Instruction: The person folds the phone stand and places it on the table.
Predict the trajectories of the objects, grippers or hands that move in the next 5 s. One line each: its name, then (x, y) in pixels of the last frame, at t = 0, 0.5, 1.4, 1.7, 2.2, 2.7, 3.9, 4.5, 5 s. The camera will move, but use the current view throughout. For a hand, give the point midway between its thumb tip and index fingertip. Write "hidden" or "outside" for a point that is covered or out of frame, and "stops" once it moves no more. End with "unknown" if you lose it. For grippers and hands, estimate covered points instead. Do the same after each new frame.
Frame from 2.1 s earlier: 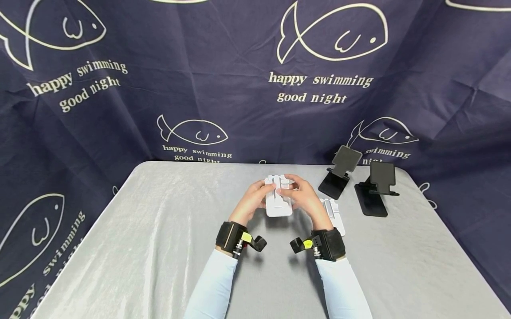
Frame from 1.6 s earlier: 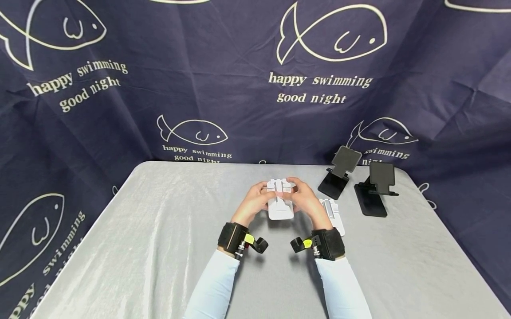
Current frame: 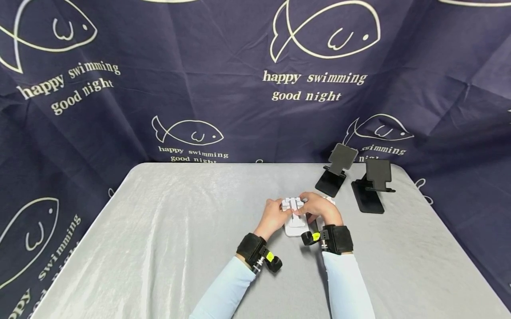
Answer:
black folding phone stand: (335, 169) (335, 169) (336, 171) (337, 170) (337, 170) (333, 166) (281, 181) stops
left hand: (289, 210) (288, 211) (317, 170) (322, 169) (326, 169) (319, 165) (277, 173) (274, 175) (269, 173)
right hand: (295, 210) (295, 209) (338, 147) (344, 140) (343, 150) (344, 148) (282, 153) (280, 164) (281, 163)

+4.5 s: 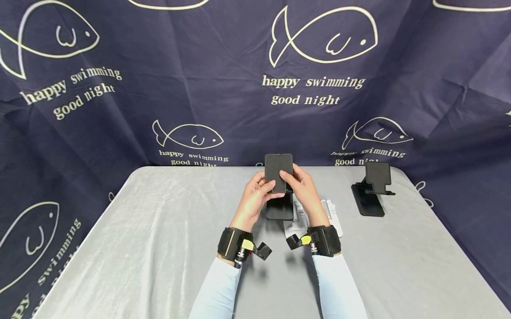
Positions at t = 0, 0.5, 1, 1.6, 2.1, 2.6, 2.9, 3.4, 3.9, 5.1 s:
black folding phone stand: (279, 186) (281, 186) (278, 186) (273, 186) (271, 188) (271, 189) (272, 190) (274, 193) stops
left hand: (273, 178) (269, 176) (241, 172) (266, 182) (262, 183) (264, 183) stops
right hand: (279, 167) (281, 166) (278, 166) (273, 167) (266, 178) (266, 179) (266, 179) (268, 176) (268, 175) (276, 170)

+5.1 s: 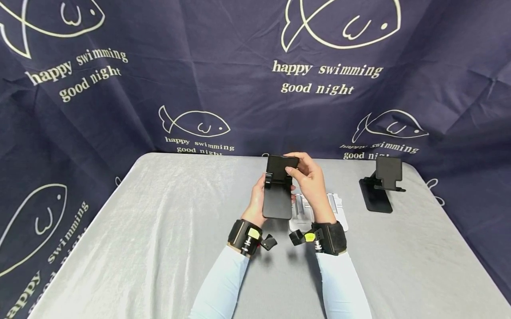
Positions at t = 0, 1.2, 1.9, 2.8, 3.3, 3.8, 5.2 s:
black folding phone stand: (279, 187) (269, 189) (273, 188) (271, 185) (275, 190) (273, 207) (271, 212)
left hand: (274, 176) (263, 173) (262, 171) (260, 164) (265, 178) (263, 196) (261, 202)
right hand: (284, 162) (275, 197) (271, 192) (276, 185) (278, 191) (279, 208) (278, 209)

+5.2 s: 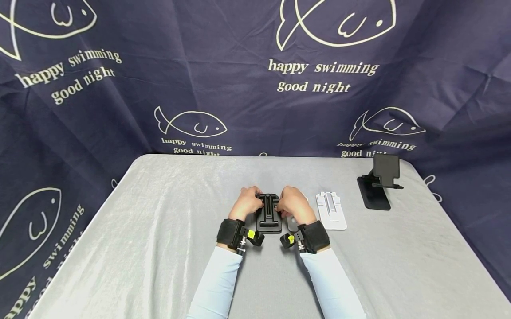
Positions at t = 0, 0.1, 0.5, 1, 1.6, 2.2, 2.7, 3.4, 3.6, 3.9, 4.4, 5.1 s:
black folding phone stand: (379, 182) (379, 182) (379, 182) (379, 182) (382, 182) (378, 185) (372, 182) (318, 165) (301, 167) (286, 168) (277, 173) (278, 173)
left hand: (259, 202) (259, 201) (269, 180) (347, 179) (370, 181) (381, 185) (372, 172) (314, 155) (295, 156) (281, 158) (270, 162) (269, 162)
right hand: (276, 209) (276, 209) (304, 188) (393, 168) (400, 166) (391, 174) (384, 168) (330, 153) (310, 154) (296, 156) (286, 160) (286, 160)

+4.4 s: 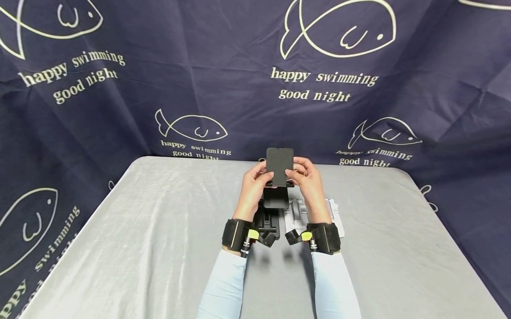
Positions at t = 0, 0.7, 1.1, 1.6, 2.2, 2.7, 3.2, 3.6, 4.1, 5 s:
left hand: (271, 167) (269, 167) (249, 163) (269, 169) stops
right hand: (287, 166) (286, 166) (288, 164) (287, 163) (288, 162) (278, 164) (276, 166) (274, 165) (275, 164) (290, 143)

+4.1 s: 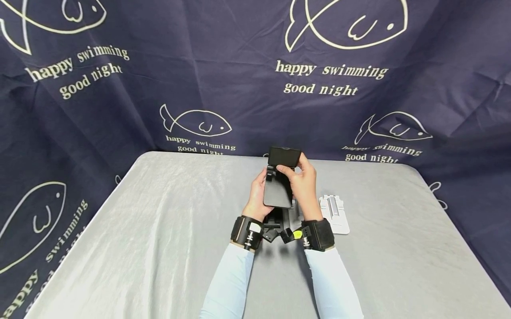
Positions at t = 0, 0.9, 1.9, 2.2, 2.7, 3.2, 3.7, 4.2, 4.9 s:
black folding phone stand: (280, 177) (279, 175) (278, 178) (277, 180) (273, 183) (273, 182) (272, 181) (276, 180) (264, 182)
left hand: (272, 169) (275, 167) (275, 168) (273, 167) (269, 166) (267, 166) (266, 166) (268, 164) (250, 166)
right hand: (279, 160) (295, 139) (274, 157) (273, 162) (265, 184) (261, 195) (259, 194) (285, 162) (271, 172)

